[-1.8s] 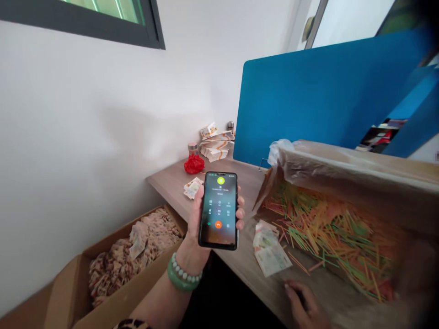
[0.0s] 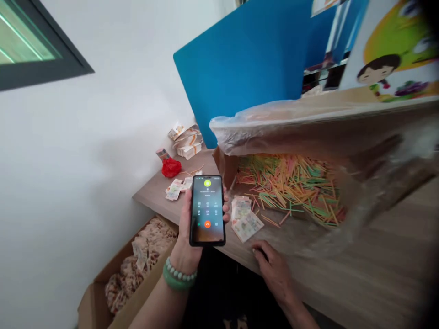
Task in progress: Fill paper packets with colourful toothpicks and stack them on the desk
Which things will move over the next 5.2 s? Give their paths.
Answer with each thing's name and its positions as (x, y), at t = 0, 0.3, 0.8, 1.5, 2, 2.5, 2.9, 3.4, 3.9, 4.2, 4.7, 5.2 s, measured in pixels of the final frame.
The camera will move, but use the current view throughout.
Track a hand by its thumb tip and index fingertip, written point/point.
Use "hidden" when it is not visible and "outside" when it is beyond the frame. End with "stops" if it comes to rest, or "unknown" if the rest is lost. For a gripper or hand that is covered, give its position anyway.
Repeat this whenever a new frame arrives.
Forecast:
black smartphone: (207, 210) (214, 192) (194, 203) (158, 215) (158, 217) (166, 211) (164, 212) (153, 215) (157, 215) (158, 216) (162, 212) (164, 212)
filled paper packet: hidden hidden hidden (208, 217) (208, 217) (209, 216) (203, 211) (201, 205) stops
left hand: (191, 187)/(224, 188) (193, 174)/(221, 170) (169, 188)/(189, 185) (133, 210)/(148, 199) (134, 206)/(154, 197) (141, 199)/(160, 190) (141, 199)/(161, 193) (129, 206)/(148, 198) (131, 210)/(145, 200) (131, 211)/(143, 201) (133, 210)/(143, 198) (133, 207)/(153, 198)
right hand: (255, 250)/(251, 253) (255, 250)/(252, 252) (254, 248)/(258, 249) (193, 235)/(193, 237) (216, 224)/(211, 222) (218, 229)/(212, 219) (205, 225)/(205, 217) (201, 217)/(201, 210) (181, 223)/(178, 214) (169, 227)/(152, 222) (175, 228)/(156, 221) (157, 235)/(144, 235)

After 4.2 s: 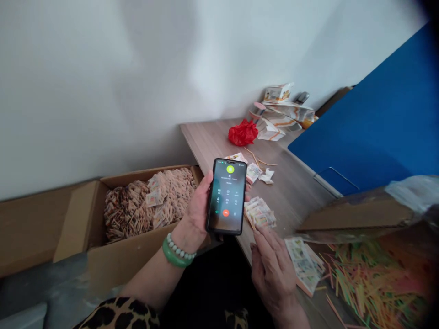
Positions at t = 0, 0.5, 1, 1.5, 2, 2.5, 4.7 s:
black smartphone: (227, 196) (243, 202) (238, 202) (238, 204) (233, 206) (241, 216) (223, 148)
left hand: (212, 170)/(244, 178) (222, 177)/(263, 186) (233, 179)/(270, 194) (234, 180)/(270, 195) (230, 179)/(263, 188) (242, 191)/(273, 201) unknown
right hand: (257, 244)/(253, 230) (268, 255)/(270, 242) (263, 268)/(249, 253) (260, 269)/(248, 252) (279, 256)/(280, 240) (275, 231)/(269, 216) (330, 289)/(320, 279)

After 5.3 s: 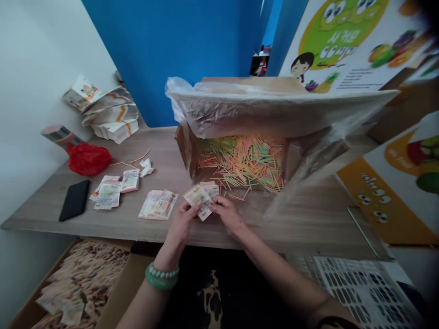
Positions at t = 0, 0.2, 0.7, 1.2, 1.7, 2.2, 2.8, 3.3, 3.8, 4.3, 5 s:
printed paper packet: hidden hidden hidden hidden (228, 196) (230, 202) (224, 202) (219, 197) (215, 196) (209, 204) (213, 202)
bunch of colourful toothpicks: hidden hidden hidden hidden hidden hidden hidden (236, 186) (230, 194) (229, 196) (237, 184)
left hand: (203, 202)/(200, 198) (206, 195)/(204, 192) (221, 210)/(226, 209) (208, 206)/(213, 206) (227, 198)/(231, 195) (236, 197)/(236, 192) (228, 200)/(227, 192) (223, 194)/(222, 186) (219, 194)/(220, 190) (212, 198)/(210, 195) (216, 198)/(217, 196)
right hand: (210, 204)/(211, 208) (222, 195)/(222, 194) (235, 178)/(234, 176) (242, 174)/(239, 171) (231, 199)/(226, 196) (232, 194)/(226, 188) (233, 191)/(233, 191) (228, 189)/(228, 188) (223, 197)/(221, 190) (223, 197)/(221, 197) (231, 181)/(232, 182)

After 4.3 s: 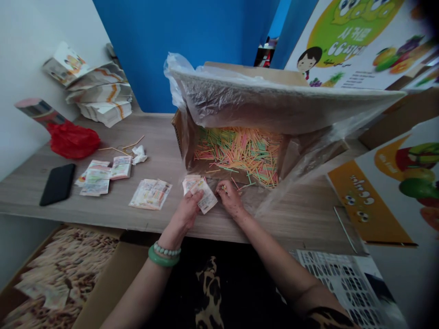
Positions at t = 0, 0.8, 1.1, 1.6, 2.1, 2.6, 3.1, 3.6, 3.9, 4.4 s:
printed paper packet: (204, 196) (207, 193) (205, 198) (200, 192) (202, 188) (209, 210) (206, 203) (207, 205) (205, 206) (208, 202)
bunch of colourful toothpicks: (224, 189) (233, 177) (230, 176) (227, 173) (219, 182) (211, 197) (234, 179) (220, 178) (213, 184) (211, 189)
left hand: (207, 190)/(205, 187) (211, 190)/(212, 188) (211, 194)/(201, 202) (204, 188)/(200, 188) (207, 191)/(203, 184) (217, 206)/(215, 207) (214, 200)/(210, 203) (214, 202)/(209, 205) (214, 202)/(210, 206) (211, 194)/(213, 195)
right hand: (218, 190)/(216, 190) (227, 174)/(228, 175) (224, 172)/(225, 174) (223, 170)/(223, 170) (214, 183)/(214, 187) (212, 199)/(215, 204) (227, 176)/(227, 180) (216, 172)/(216, 175) (208, 183)/(207, 186) (208, 186)/(204, 186)

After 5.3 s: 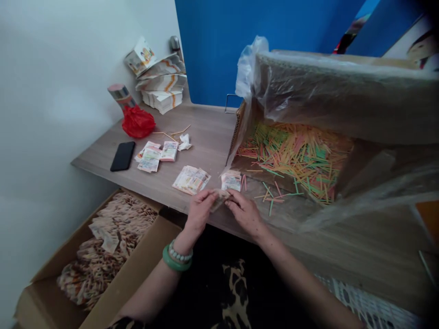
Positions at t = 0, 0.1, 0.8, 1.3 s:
printed paper packet: (219, 198) (209, 190) (189, 177) (189, 177)
printed paper packet: hidden hidden (234, 182) (232, 191)
left hand: (218, 193)/(220, 194) (209, 187)/(212, 190) (214, 184)/(216, 185) (236, 189)/(235, 186)
right hand: (227, 202)/(222, 192) (231, 200)/(225, 192) (249, 183)/(244, 184) (250, 194)/(243, 195)

